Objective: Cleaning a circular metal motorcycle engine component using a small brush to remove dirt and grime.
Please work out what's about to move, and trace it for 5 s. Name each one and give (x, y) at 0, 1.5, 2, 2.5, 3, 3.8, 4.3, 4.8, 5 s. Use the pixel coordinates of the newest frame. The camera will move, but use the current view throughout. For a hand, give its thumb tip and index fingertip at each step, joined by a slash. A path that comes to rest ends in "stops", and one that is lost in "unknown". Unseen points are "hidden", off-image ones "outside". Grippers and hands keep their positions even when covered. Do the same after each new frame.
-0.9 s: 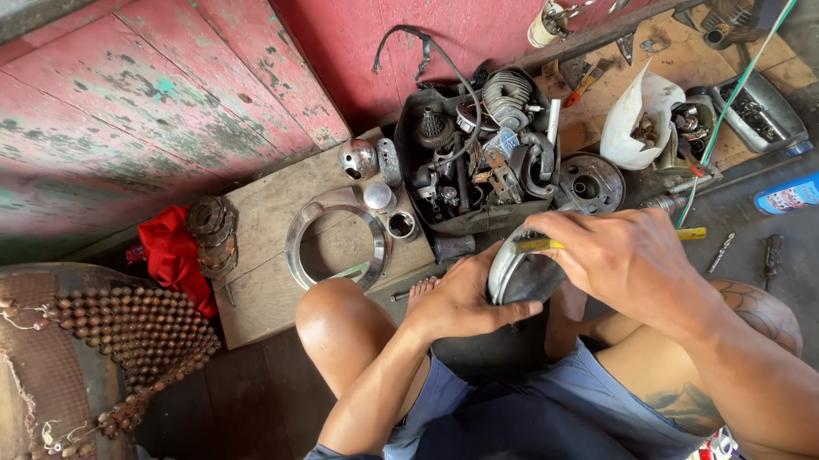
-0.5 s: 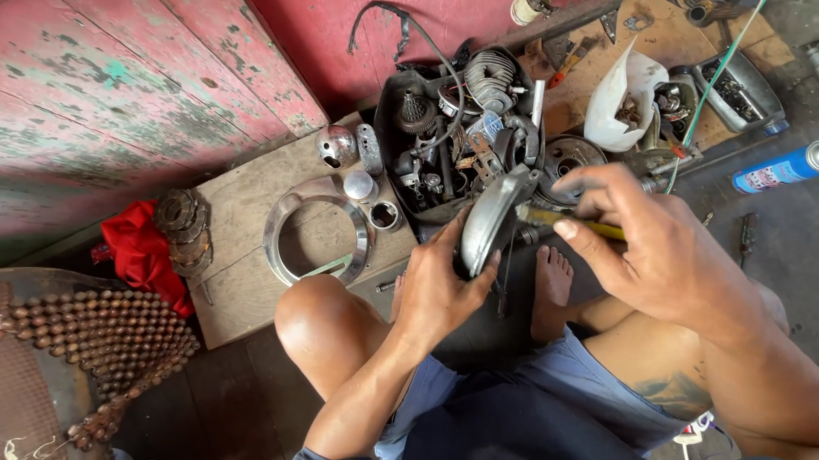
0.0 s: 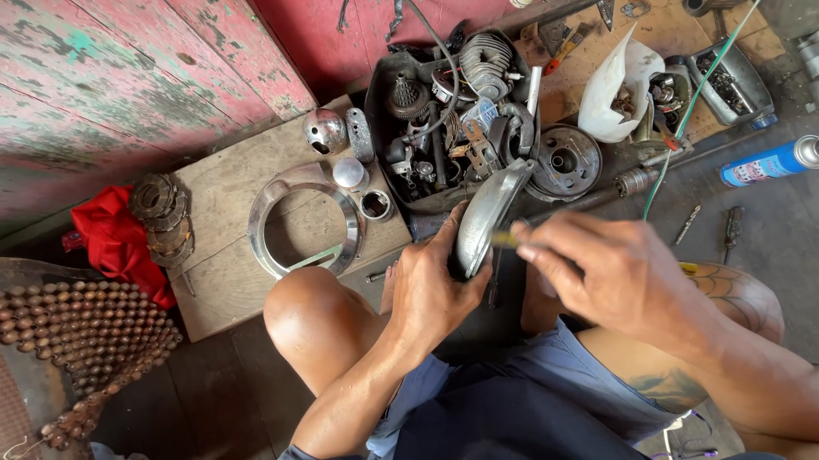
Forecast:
round silver metal engine cover: (490, 218) (488, 215) (494, 216) (496, 221) (502, 226) (481, 210) (479, 209) (471, 205) (473, 206)
small yellow-handled wire brush: (589, 253) (570, 253) (589, 231) (633, 207) (636, 238) (598, 244) (601, 226) (589, 230) (592, 241)
left hand: (487, 265)/(462, 198) (479, 263)/(452, 207) (485, 264)/(457, 208) (474, 265)/(461, 206) (483, 270)/(458, 217) (480, 254)/(441, 210) stops
right hand: (523, 255)/(522, 243) (513, 254)/(517, 244) (541, 223)/(552, 223) (577, 203)/(579, 191) (589, 236)/(594, 213) (550, 240)/(553, 236) (554, 216)/(554, 213) (541, 220)/(545, 219) (541, 235)/(547, 230)

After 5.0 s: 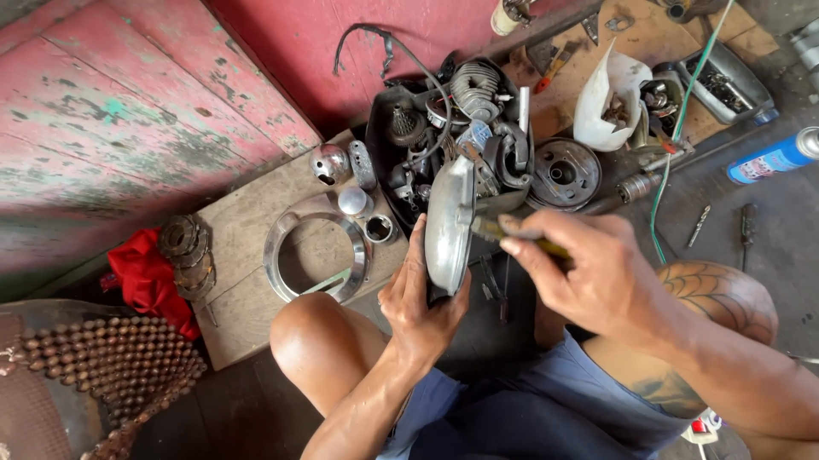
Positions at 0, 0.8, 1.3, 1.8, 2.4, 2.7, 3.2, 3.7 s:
small yellow-handled wire brush: (554, 249) (567, 265) (556, 248) (561, 259) (554, 259) (546, 257) (543, 268) (551, 244)
right hand: (508, 247)/(513, 242) (518, 266)/(540, 276) (506, 245)/(525, 255) (493, 262)/(493, 247) (488, 250)/(493, 254) (476, 251)/(483, 253) (483, 268)/(499, 274) (515, 242)/(526, 234)

